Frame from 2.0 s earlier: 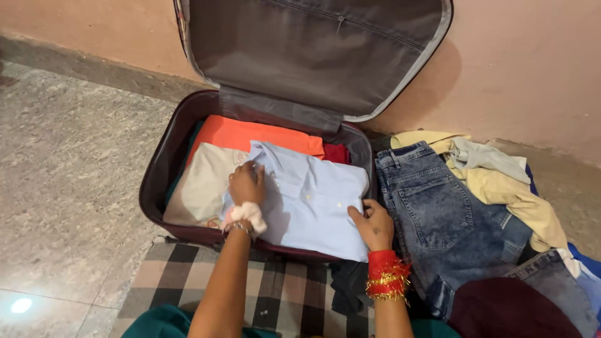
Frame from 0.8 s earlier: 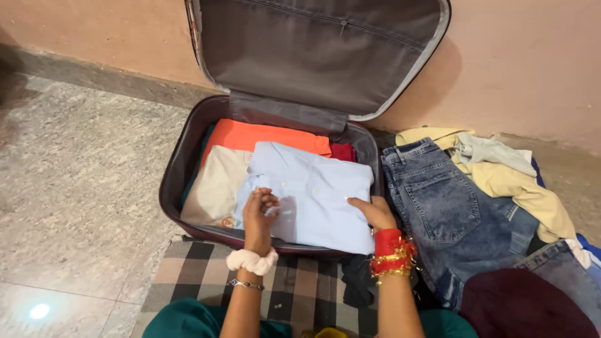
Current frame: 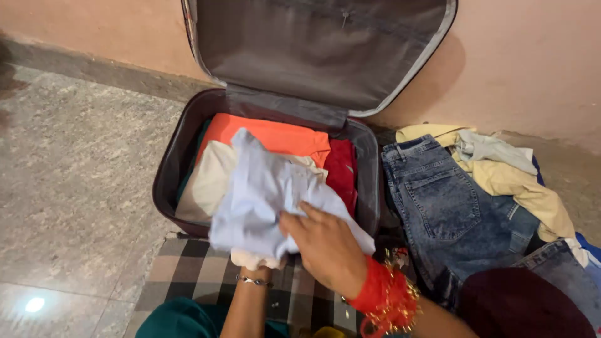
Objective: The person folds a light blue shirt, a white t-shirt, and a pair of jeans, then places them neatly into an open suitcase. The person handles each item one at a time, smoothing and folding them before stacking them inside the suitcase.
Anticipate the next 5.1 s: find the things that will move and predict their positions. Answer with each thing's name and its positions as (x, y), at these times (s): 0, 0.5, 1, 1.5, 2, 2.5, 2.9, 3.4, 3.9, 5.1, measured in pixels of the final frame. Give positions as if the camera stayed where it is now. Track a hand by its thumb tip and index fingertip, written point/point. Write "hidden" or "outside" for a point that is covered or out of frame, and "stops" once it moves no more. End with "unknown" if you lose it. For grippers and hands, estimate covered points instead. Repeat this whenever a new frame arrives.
light blue button-up shirt: (277, 202) (261, 149) (264, 161) (262, 160) (263, 160) (261, 167) (264, 168) (273, 175) (273, 179) (336, 137)
left hand: (251, 198)/(276, 186) (223, 154)/(241, 148) (202, 163)/(204, 160) (208, 168)/(208, 166) (203, 170)/(179, 167) (306, 202)/(304, 206) (309, 200)/(295, 197) (321, 213)/(319, 212) (266, 196)/(260, 200) (289, 108)/(285, 88)
right hand: (305, 237)/(286, 215) (328, 193)/(328, 196) (298, 199)/(302, 186) (272, 186)/(266, 173) (302, 208)/(304, 183) (331, 161)/(330, 158) (330, 160)/(330, 154) (338, 156)/(338, 158) (335, 165)/(344, 163) (379, 182)/(385, 160)

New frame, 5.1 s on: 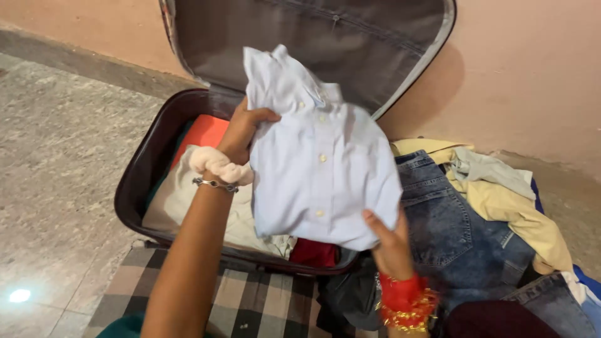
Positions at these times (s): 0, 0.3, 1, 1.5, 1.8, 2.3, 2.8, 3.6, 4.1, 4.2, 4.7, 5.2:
light blue button-up shirt: (319, 160) (303, 196) (300, 201) (296, 201) (299, 200) (298, 202) (296, 201) (299, 201) (301, 200) (299, 200) (297, 198) (299, 194)
left hand: (269, 125)/(268, 101) (261, 182)/(249, 182) (254, 236)/(241, 221) (256, 248)/(246, 234) (256, 246)/(246, 232) (256, 247)/(245, 232) (256, 246)/(246, 230) (259, 246)/(250, 234) (264, 246)/(247, 240) (268, 238)/(249, 232) (295, 262)/(265, 264) (277, 257)/(258, 255)
right hand: (364, 213)/(373, 188) (329, 248)/(349, 224) (328, 252)/(331, 237) (340, 166)/(359, 160) (351, 160)/(352, 159) (347, 157)/(344, 162) (343, 178)/(337, 185) (323, 270)/(341, 237) (317, 266)/(333, 259) (317, 257)/(331, 254) (306, 267)/(318, 272) (311, 259)/(322, 263)

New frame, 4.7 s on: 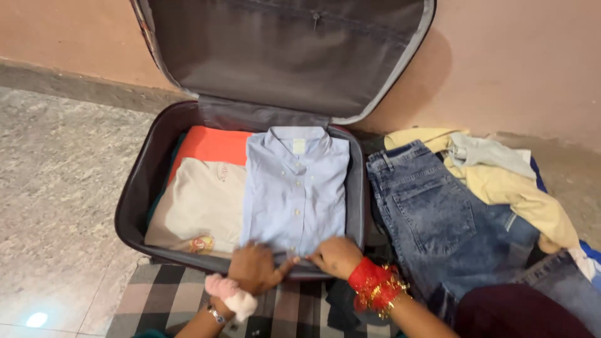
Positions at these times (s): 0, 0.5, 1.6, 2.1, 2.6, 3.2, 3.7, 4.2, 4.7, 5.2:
white printed t-shirt: (489, 155) (489, 155) (489, 155) (489, 155) (489, 155) (489, 155) (493, 145) (486, 175) (397, 213) (413, 237)
left hand: (297, 256)/(269, 261) (281, 253)/(262, 253) (288, 155)/(272, 138) (288, 177)/(280, 181) (306, 242)/(304, 245) (407, 261)/(438, 256) (443, 244)/(452, 220) (435, 237)/(436, 223) (407, 237)/(408, 232) (402, 226)/(386, 212)
right hand: (311, 259)/(324, 263) (316, 251)/(327, 254) (309, 161)/(324, 143) (310, 176)/(319, 167) (306, 257)/(303, 251) (447, 225)/(444, 220) (478, 160)/(493, 153) (529, 193)/(527, 184) (429, 239)/(430, 233) (493, 237)/(489, 229)

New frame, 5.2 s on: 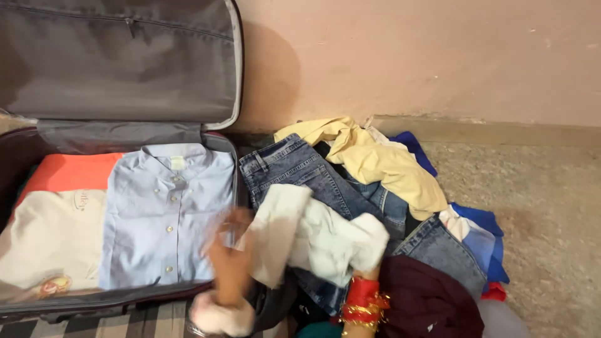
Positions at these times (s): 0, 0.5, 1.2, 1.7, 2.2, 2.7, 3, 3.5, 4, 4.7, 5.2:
white printed t-shirt: (315, 237) (297, 248) (138, 199) (133, 250) (167, 240) (71, 245) (166, 261) (149, 262) (159, 274) (143, 207) (130, 213)
left hand: (256, 229)/(243, 218) (250, 215)/(253, 203) outside outside outside outside outside outside outside outside outside
right hand: (365, 223)/(363, 216) (349, 232)/(350, 229) (217, 70)/(217, 54) (264, 255)/(248, 226) (259, 196)/(258, 186) (298, 219)/(281, 198) (243, 333)/(229, 315) (227, 296)/(228, 289) (279, 315)/(284, 317) (212, 156)/(206, 148) (222, 152)/(216, 157)

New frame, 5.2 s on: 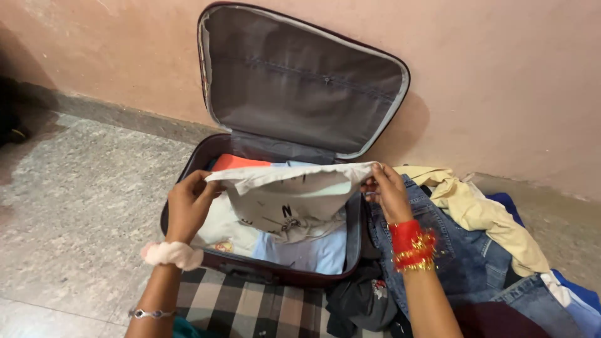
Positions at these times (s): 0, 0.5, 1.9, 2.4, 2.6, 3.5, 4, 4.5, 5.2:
white printed t-shirt: (291, 199) (290, 166) (306, 101) (303, 149) (303, 163) (354, 105) (326, 285) (318, 237) (310, 230)
left hand: (215, 181)/(217, 180) (219, 119)/(220, 110) outside (272, 15)/(267, 38) (271, 35)/(280, 53) (265, 5)/(286, 6) (288, 293)/(292, 267) (286, 188)/(284, 173) (300, 289)/(299, 258)
right hand: (375, 170)/(367, 172) (381, 110)/(373, 106) outside (394, 33)/(389, 62) (384, 77)/(371, 83) unknown

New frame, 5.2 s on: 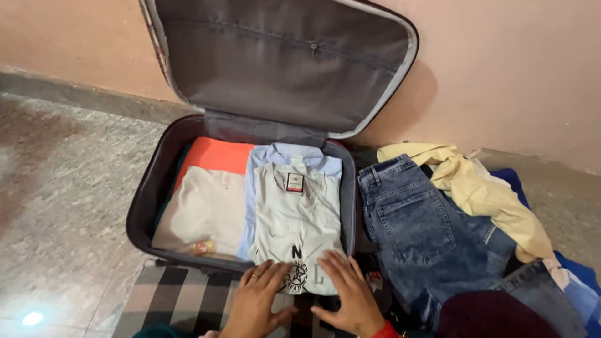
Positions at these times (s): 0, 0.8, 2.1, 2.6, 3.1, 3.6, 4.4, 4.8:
white printed t-shirt: (298, 228) (287, 139) (227, 201) (230, 204) (230, 205) (229, 205) (222, 201) (218, 196)
left hand: (288, 298)/(286, 263) (247, 104)/(254, 94) (200, 223)/(185, 224) (210, 235)/(187, 234) (203, 230)/(187, 231) (203, 236)/(183, 231) (196, 222)/(176, 215) (180, 220)/(173, 218)
right hand: (320, 295)/(322, 256) (310, 114)/(307, 96) (202, 182)/(202, 174) (243, 154)/(242, 143) (231, 163)/(224, 160) (236, 152)/(228, 151) (231, 152)/(222, 145) (203, 139)/(195, 128)

